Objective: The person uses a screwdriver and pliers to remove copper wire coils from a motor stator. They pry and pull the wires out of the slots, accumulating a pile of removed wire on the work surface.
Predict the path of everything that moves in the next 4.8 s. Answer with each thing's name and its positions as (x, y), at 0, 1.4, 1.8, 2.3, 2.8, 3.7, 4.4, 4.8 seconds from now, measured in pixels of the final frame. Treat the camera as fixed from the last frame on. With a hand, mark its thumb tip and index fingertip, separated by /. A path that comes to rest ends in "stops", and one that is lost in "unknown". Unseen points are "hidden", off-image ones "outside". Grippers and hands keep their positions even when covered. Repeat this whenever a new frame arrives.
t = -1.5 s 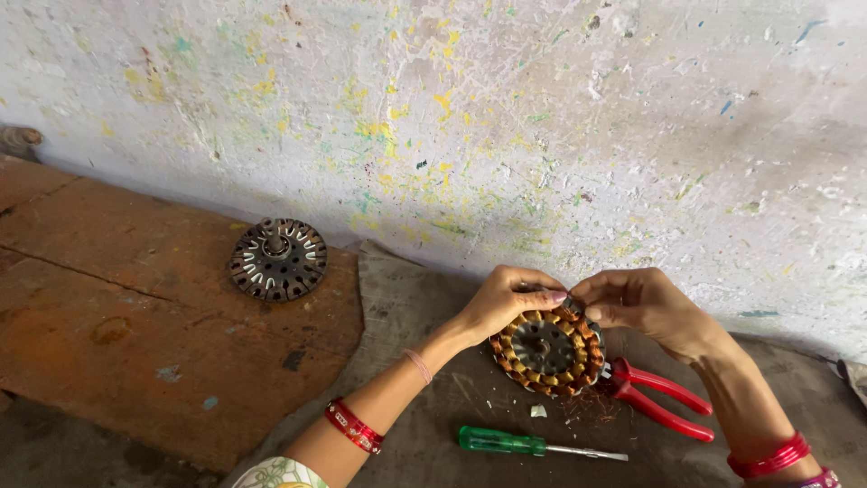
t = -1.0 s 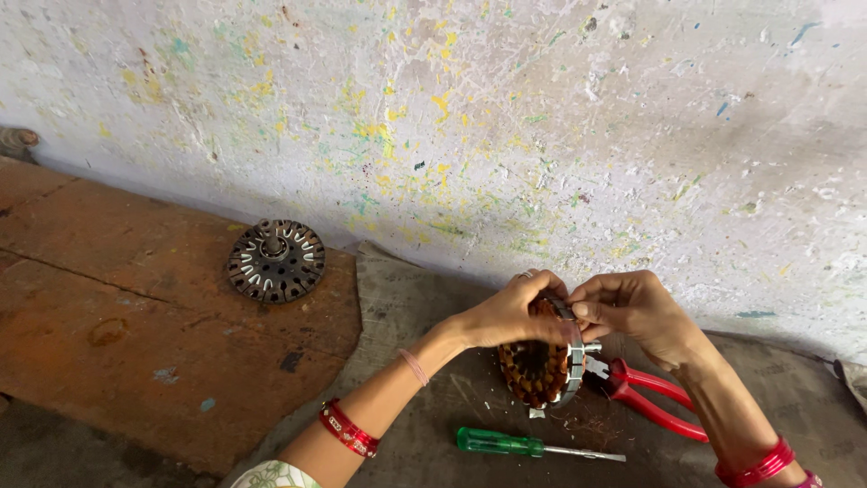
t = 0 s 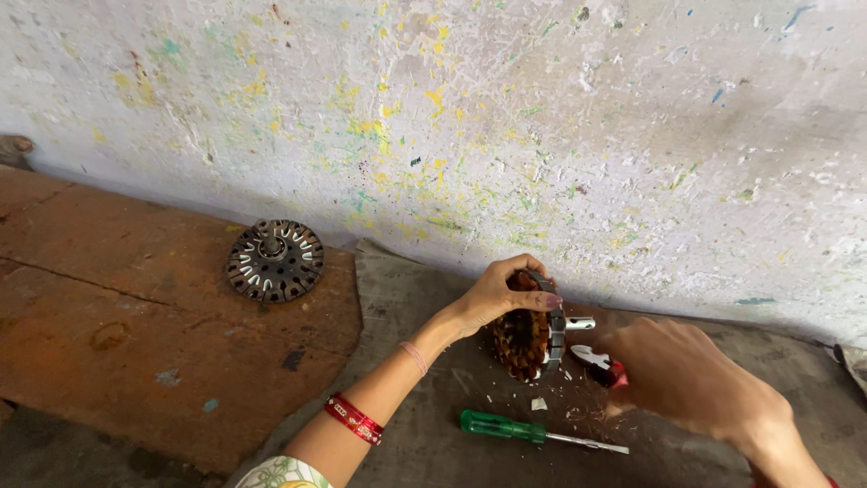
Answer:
copper-wound motor stator: (528, 329) (529, 331) (530, 336) (534, 345) (509, 332) stops
green-handled screwdriver: (540, 434) (514, 421) (543, 439) (687, 260) (668, 247) (644, 252) (605, 277) (582, 288)
left hand: (554, 305)/(548, 289) (548, 299)/(541, 291) (545, 338)/(549, 298) (552, 354)/(560, 308) (548, 350)/(532, 294) (537, 303)/(554, 290) (538, 311)/(552, 294) (537, 307)/(547, 293)
right hand: (608, 409)/(598, 368) (539, 465)/(540, 427) (560, 460)/(556, 443) (708, 253)/(699, 256) (684, 232)/(672, 232) (660, 236)/(648, 244) (616, 268)/(610, 271) (595, 283)/(591, 288)

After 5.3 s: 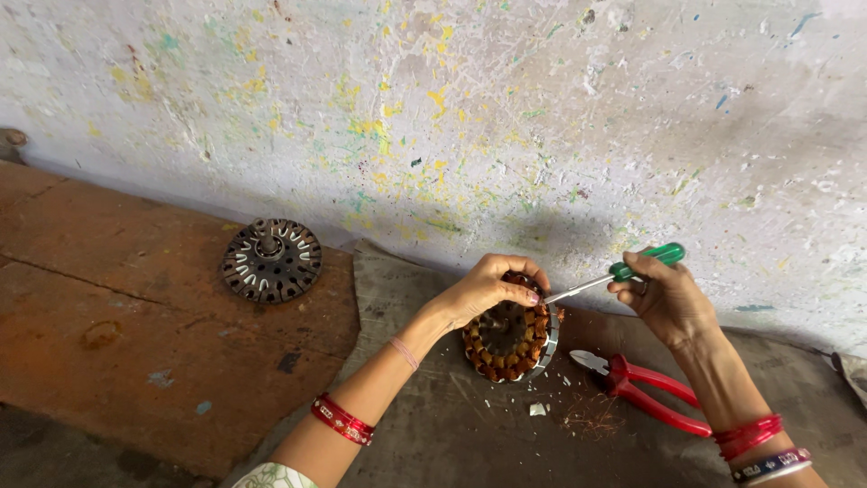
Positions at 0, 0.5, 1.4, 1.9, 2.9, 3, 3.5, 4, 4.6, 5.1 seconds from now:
green-handled screwdriver: (619, 272) (586, 286) (584, 317) (615, 282) (621, 300) (625, 302) (608, 298) (628, 291) (636, 283) (633, 296)
right hand: (633, 257)/(631, 260) (598, 281)/(595, 277) (578, 326)/(621, 297) (644, 259)/(638, 260) (641, 294)/(630, 297) (640, 289)/(660, 312) (614, 317)/(600, 297) (630, 302)/(617, 275) (636, 295)/(633, 272) (636, 311)/(628, 286)

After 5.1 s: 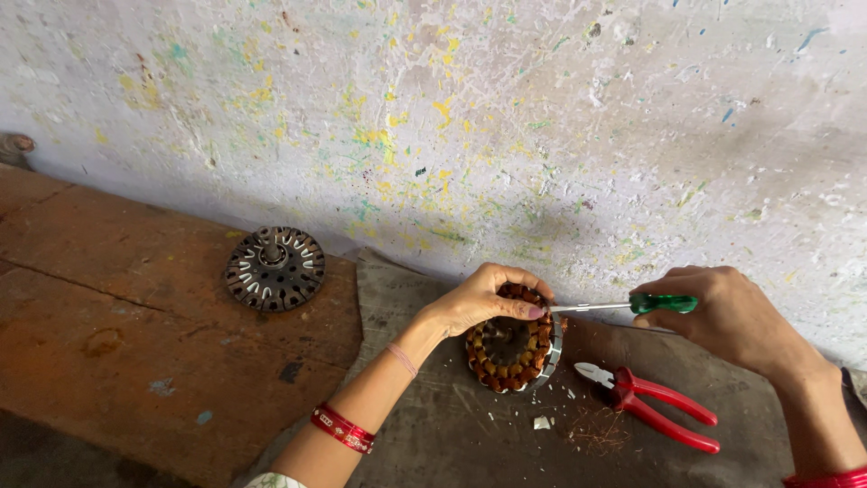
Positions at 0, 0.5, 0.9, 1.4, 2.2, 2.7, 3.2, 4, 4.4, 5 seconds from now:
green-handled screwdriver: (635, 304) (613, 311) (624, 314) (626, 289) (600, 287) (574, 287) (577, 279) (569, 277) (554, 300) (548, 302)
left hand: (540, 317)/(548, 302) (545, 329)/(547, 307) (544, 330)/(549, 308) (546, 328)/(550, 307) (551, 332)/(555, 309) (553, 337)/(560, 313) (551, 350)/(560, 320) (551, 346)/(560, 318) stops
right hand: (638, 319)/(630, 293) (612, 332)/(608, 301) (642, 336)/(643, 304) (653, 298)/(658, 267) (611, 290)/(640, 227) (572, 291)/(600, 228) (582, 264)/(596, 245) (571, 266)/(587, 236) (571, 285)/(590, 250) (566, 279)/(584, 248)

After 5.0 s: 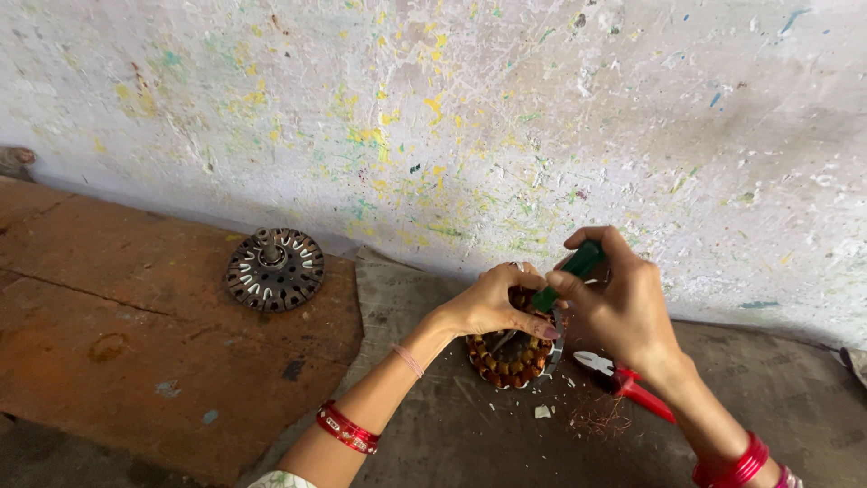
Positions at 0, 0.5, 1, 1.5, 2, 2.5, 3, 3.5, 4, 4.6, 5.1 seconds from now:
green-handled screwdriver: (545, 298) (628, 364) (583, 403) stops
left hand: (549, 342)/(556, 309) (527, 307)/(536, 291) (539, 338)/(538, 300) (552, 336)/(543, 293) (556, 336)/(539, 306) (558, 340)/(539, 309) (551, 338)/(529, 303) (557, 327)/(532, 313) (551, 334)/(533, 304) (548, 328)/(515, 325) (553, 320)/(528, 313)
right hand: (562, 275)/(580, 244) (598, 314)/(599, 309) (555, 319)/(565, 299) (591, 310)/(581, 296) (570, 315)/(568, 306) (556, 316)/(554, 323) (555, 320)/(558, 323) (603, 284)/(613, 294) (554, 314)/(543, 302) (547, 296)/(537, 306) (570, 304)/(561, 317)

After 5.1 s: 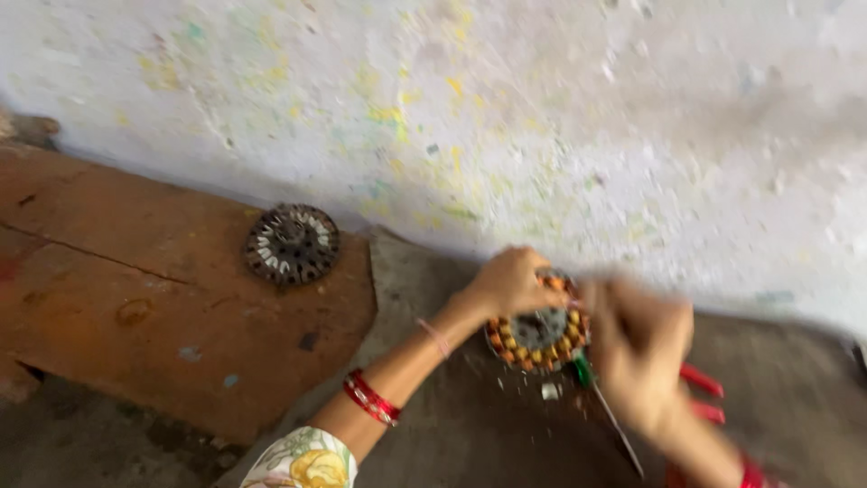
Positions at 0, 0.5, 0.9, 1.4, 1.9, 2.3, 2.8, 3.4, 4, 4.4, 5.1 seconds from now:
copper-wound motor stator: (538, 324) (535, 322) (535, 324) (530, 329) (495, 330) (495, 342) (505, 323) (521, 328) (528, 304) (525, 297) (526, 289)
green-handled screwdriver: (593, 385) (593, 385) (593, 385) (593, 385) (592, 372) (664, 272) (654, 259) (670, 259) (679, 245) (691, 241) (674, 253)
left hand: (570, 306)/(545, 299) (564, 314)/(554, 276) (562, 316)/(556, 288) (542, 298)/(551, 287) (520, 304)/(524, 293) (539, 256)/(510, 295) (529, 237)/(512, 279) (523, 307)/(533, 284) (537, 287)/(552, 253) (553, 353)/(548, 250) (549, 283)/(548, 241)
right hand: (589, 288)/(579, 301) (617, 309)/(618, 316) (602, 288)/(592, 273) (595, 351)/(606, 356) (587, 380)/(605, 386) (668, 257)/(658, 268) (675, 254)/(649, 247) (670, 239)/(659, 245) (672, 255)/(675, 236) (678, 259)/(686, 234) (660, 246)/(658, 240)

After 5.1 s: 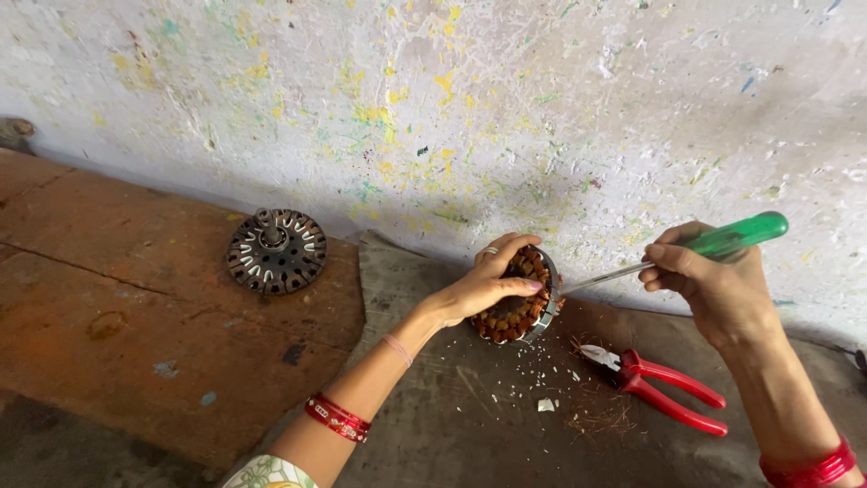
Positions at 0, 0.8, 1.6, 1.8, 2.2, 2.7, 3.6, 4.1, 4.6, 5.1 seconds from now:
green-handled screwdriver: (673, 258) (655, 257) (637, 265) (622, 276) (600, 285) (635, 265) (598, 283) (650, 255) (652, 267) (605, 286)
right hand: (659, 251)/(656, 244) (636, 249)/(637, 248) (632, 258)/(632, 258) (621, 267)/(616, 266) (604, 274)/(601, 279) (640, 252)/(629, 254) (605, 267)/(597, 274) (637, 246)/(633, 244) (653, 242)/(636, 259) (606, 271)/(602, 281)

